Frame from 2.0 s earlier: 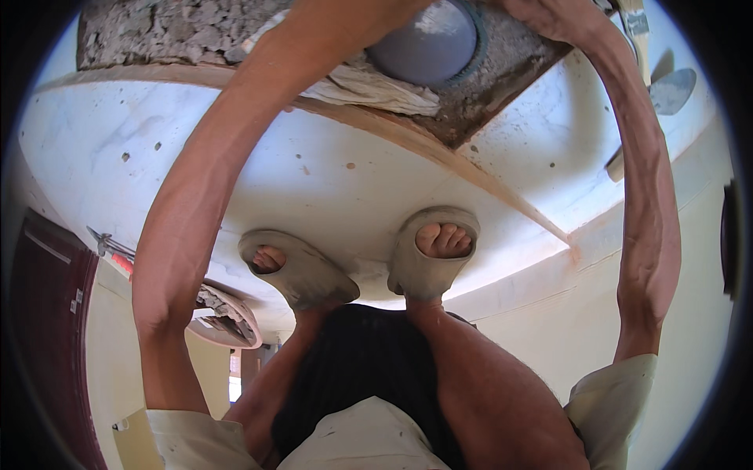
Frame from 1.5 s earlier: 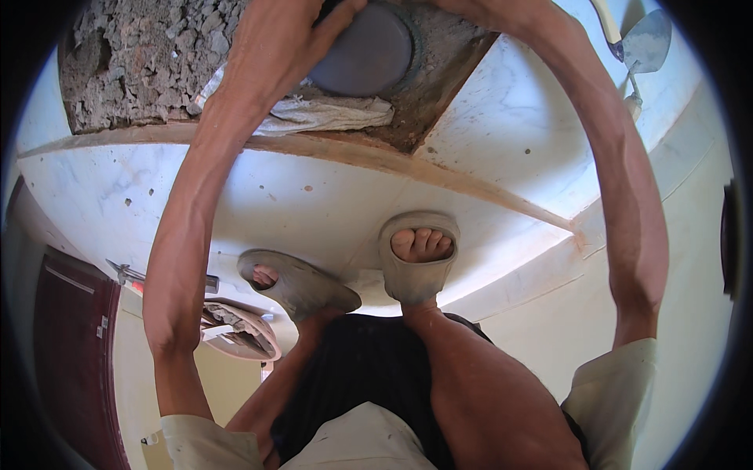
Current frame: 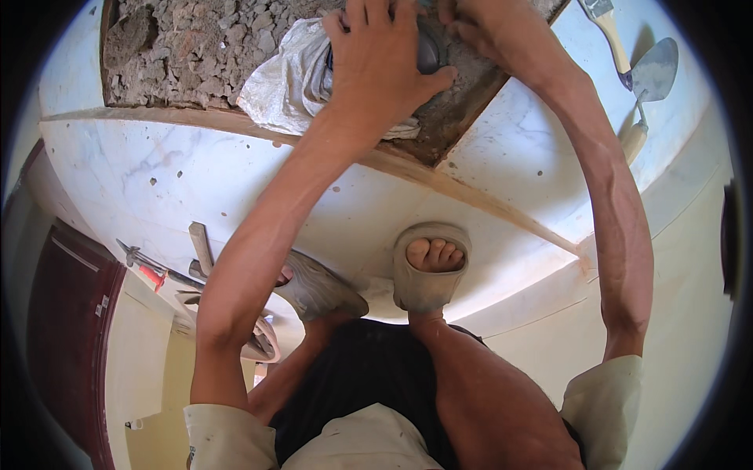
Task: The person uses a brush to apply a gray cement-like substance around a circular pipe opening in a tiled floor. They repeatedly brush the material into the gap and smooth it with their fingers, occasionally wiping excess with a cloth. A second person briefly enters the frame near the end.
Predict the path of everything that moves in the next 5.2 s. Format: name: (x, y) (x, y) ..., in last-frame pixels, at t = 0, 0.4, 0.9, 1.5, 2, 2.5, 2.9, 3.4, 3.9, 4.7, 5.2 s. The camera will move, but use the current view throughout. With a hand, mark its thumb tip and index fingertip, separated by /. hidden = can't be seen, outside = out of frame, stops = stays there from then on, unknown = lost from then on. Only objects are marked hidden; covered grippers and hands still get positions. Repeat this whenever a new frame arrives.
white woven sack: (288, 82) (288, 82) (288, 82) (288, 82) (288, 82) (288, 82) (319, 78) (330, 105) (330, 106) (325, 105) (297, 57)
coil of blue wire: hidden (436, 34) (410, 4) (394, 6) (394, 6) (394, 6) (341, 41) (394, 8) stops
left hand: (438, 62)/(403, 6) (449, 62)/(408, 1) (376, 12)/(364, 7) (239, 35)/(239, 21) (180, 61)/(173, 48) (318, 103)/(311, 77) (313, 87)/(302, 73) (337, 66)/(350, 46) (348, 23)/(360, 6) (311, 57)/(349, 29) (341, 108)/(345, 74)
right hand: (451, 25)/outside (462, 28)/outside (459, 33)/outside (489, 21)/(480, 8) outside (487, 0)/outside (366, 20)/(346, 7) (368, 173)/(362, 131) (360, 179)/(351, 132) (406, 121)/(401, 96) (425, 139)/(402, 120)

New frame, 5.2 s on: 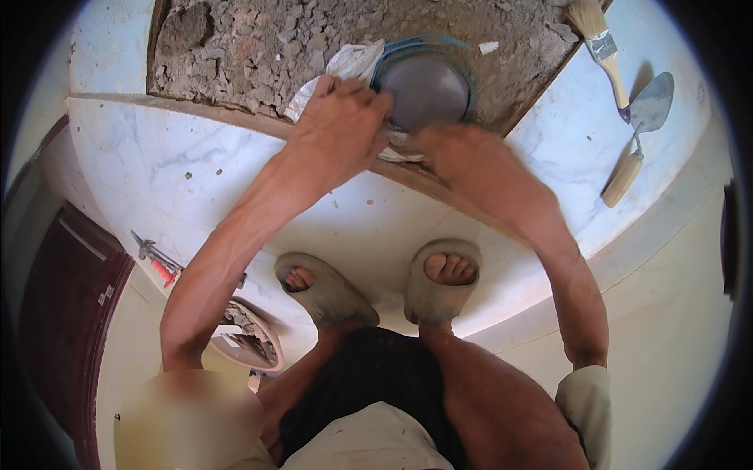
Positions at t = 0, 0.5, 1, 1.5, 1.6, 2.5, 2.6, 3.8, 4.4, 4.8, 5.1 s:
white woven sack: (347, 76) (328, 94) stops
coil of blue wire: (428, 42) (428, 42) (445, 50) (449, 45) (442, 49) (448, 46) (445, 42) (461, 74) (461, 68) (467, 64) (452, 50)
left hand: (379, 128)/(385, 97) (436, 130)/(432, 56) (433, 129)/(431, 53) (432, 126)/(424, 48) (429, 128)/(422, 50) (439, 135)/(450, 60) (450, 136)/(476, 73) (465, 106)/(462, 56) (459, 89)/(459, 51) (455, 89)/(465, 51) (436, 73)/(439, 36)
right hand: (451, 163)/(431, 145) (547, 51)/(546, 33) (539, 48)/(546, 36) (543, 45)/(549, 41) (540, 46)/(548, 43) (542, 52)/(547, 38) (543, 51)/(547, 38) (546, 50)/(550, 38) stops

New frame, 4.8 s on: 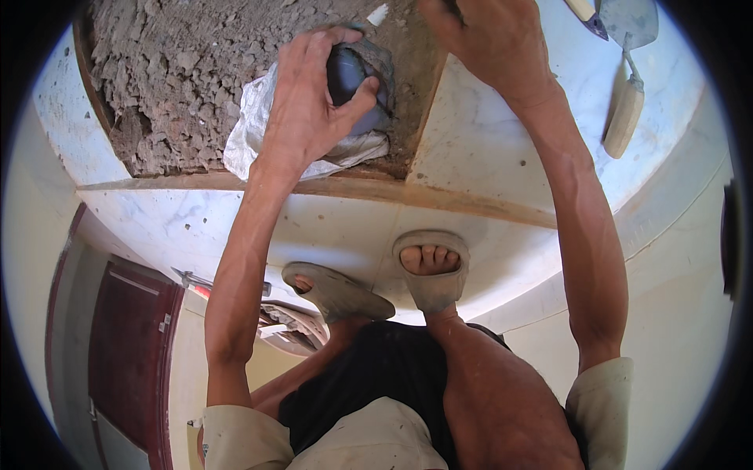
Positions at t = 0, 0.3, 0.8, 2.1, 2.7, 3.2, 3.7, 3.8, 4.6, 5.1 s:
wooden-handled paintbrush: (582, 11) (582, 11) (582, 11) (582, 11) (582, 11) outside (458, 50) (422, 77) (385, 5) (385, 30)
coil of blue wire: (367, 45) (348, 35) (341, 34) (335, 32) stops
left hand: (366, 77)/(356, 32) (340, 70)/(322, 32) (358, 97)/(312, 56) (376, 124)/(318, 57) (372, 119)/(319, 52) (373, 120)/(334, 51) (374, 118)/(335, 49) (373, 118)/(333, 50) (384, 116)/(367, 42) (383, 101)/(359, 60)
right hand: outside outside (400, 79)/(388, 59) (395, 114)/(338, 49) (372, 92)/(344, 57) outside (452, 44)/(431, 21) (436, 52)/(429, 43) (369, 14)/(379, 4) outside

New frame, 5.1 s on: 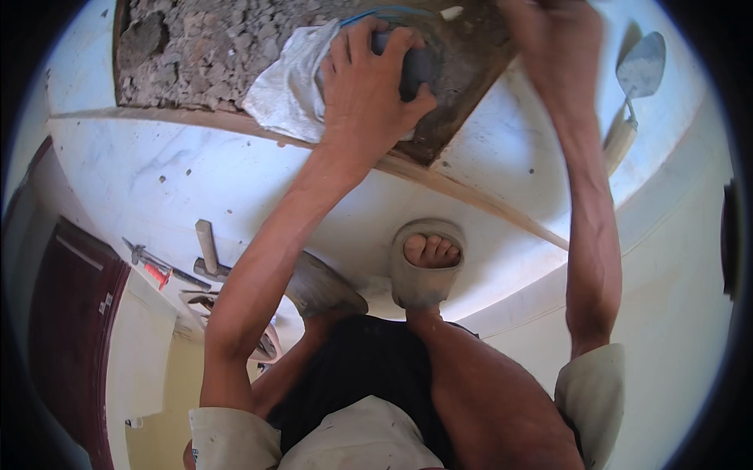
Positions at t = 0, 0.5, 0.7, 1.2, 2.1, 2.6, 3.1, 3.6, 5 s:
wooden-handled paintbrush: (468, 26) (456, 44) (453, 38) (444, 25) (501, 69) outside (383, 2) outside (532, 35)
left hand: (423, 88)/(419, 44) (422, 86)/(410, 34) (415, 84)/(375, 28) (419, 85)/(378, 25) (423, 83)/(379, 30) (456, 115)/(433, 67) (445, 86)/(432, 63) (446, 106)/(437, 81) (438, 83)/(422, 30)
right hand: outside (454, 16)/(460, 18) outside outside (488, 52)/(478, 46) outside (353, 10)/(353, 7) (273, 14)/(277, 8) (508, 12)/(506, 17)

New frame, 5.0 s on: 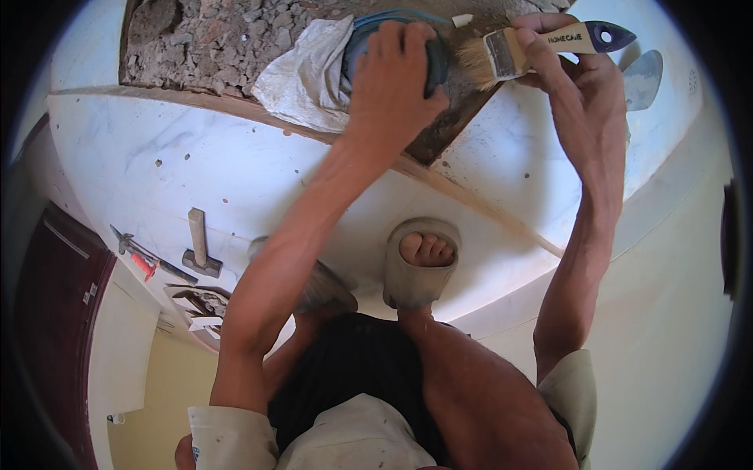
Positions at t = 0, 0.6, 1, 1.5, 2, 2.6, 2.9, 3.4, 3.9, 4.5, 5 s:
wooden-handled paintbrush: (539, 47) (471, 60) (530, 51) (482, 115) (426, 142) (506, 85) outside (486, 16) outside (377, 17) outside
white woven sack: (306, 78) (306, 78) (306, 78) (306, 78) (306, 78) (306, 78) (306, 78) (306, 78) (281, 88) (332, 91) (328, 87)
coil of blue wire: (394, 16) (394, 15) (443, 60) (422, 40) (402, 23) (401, 17) (427, 22) (428, 20) (402, 19) stops
left hand: (441, 87)/(431, 35) (421, 89)/(430, 48) (426, 95)/(427, 48) (447, 64)/(440, 41) (372, 96)/(369, 92) (394, 69)/(396, 64) (391, 27)/(398, 20) (397, 38)/(397, 21) (369, 35)/(373, 17) (311, 42)/(312, 12) (305, 41)/(300, 10)
right hand: (520, 24)/(516, 28) (462, 46)/(469, 51) (481, 57)/(476, 51) (477, 156)/(472, 149) (446, 153)/(445, 154) (505, 92)/(499, 96) (517, 9)/(515, 6) (470, 8)/outside outside (372, 23)/(369, 14) (387, 10)/(365, 7)

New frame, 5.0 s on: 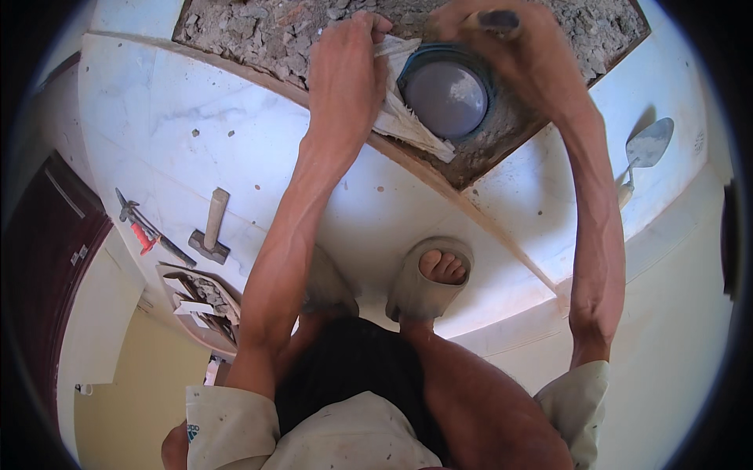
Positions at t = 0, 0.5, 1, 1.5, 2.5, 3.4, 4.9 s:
wooden-handled paintbrush: (482, 26) (497, 46) (545, 81) hidden hidden hidden hidden
white woven sack: (392, 99) (397, 94) (356, 80) stops
left hand: (376, 50)/(382, 20) (379, 67)/(373, 29) (458, 105)/(463, 56) (449, 130)/(466, 64) (443, 130)/(463, 56) (445, 131)/(452, 58) (445, 127)/(467, 61)
right hand: (463, 45)/(446, 37) (463, 59)/(464, 46) (523, 94)/(516, 87) (524, 65)/(523, 64) (524, 72)/(528, 69) (539, 30)/(561, 25) (632, 77)/(649, 81)

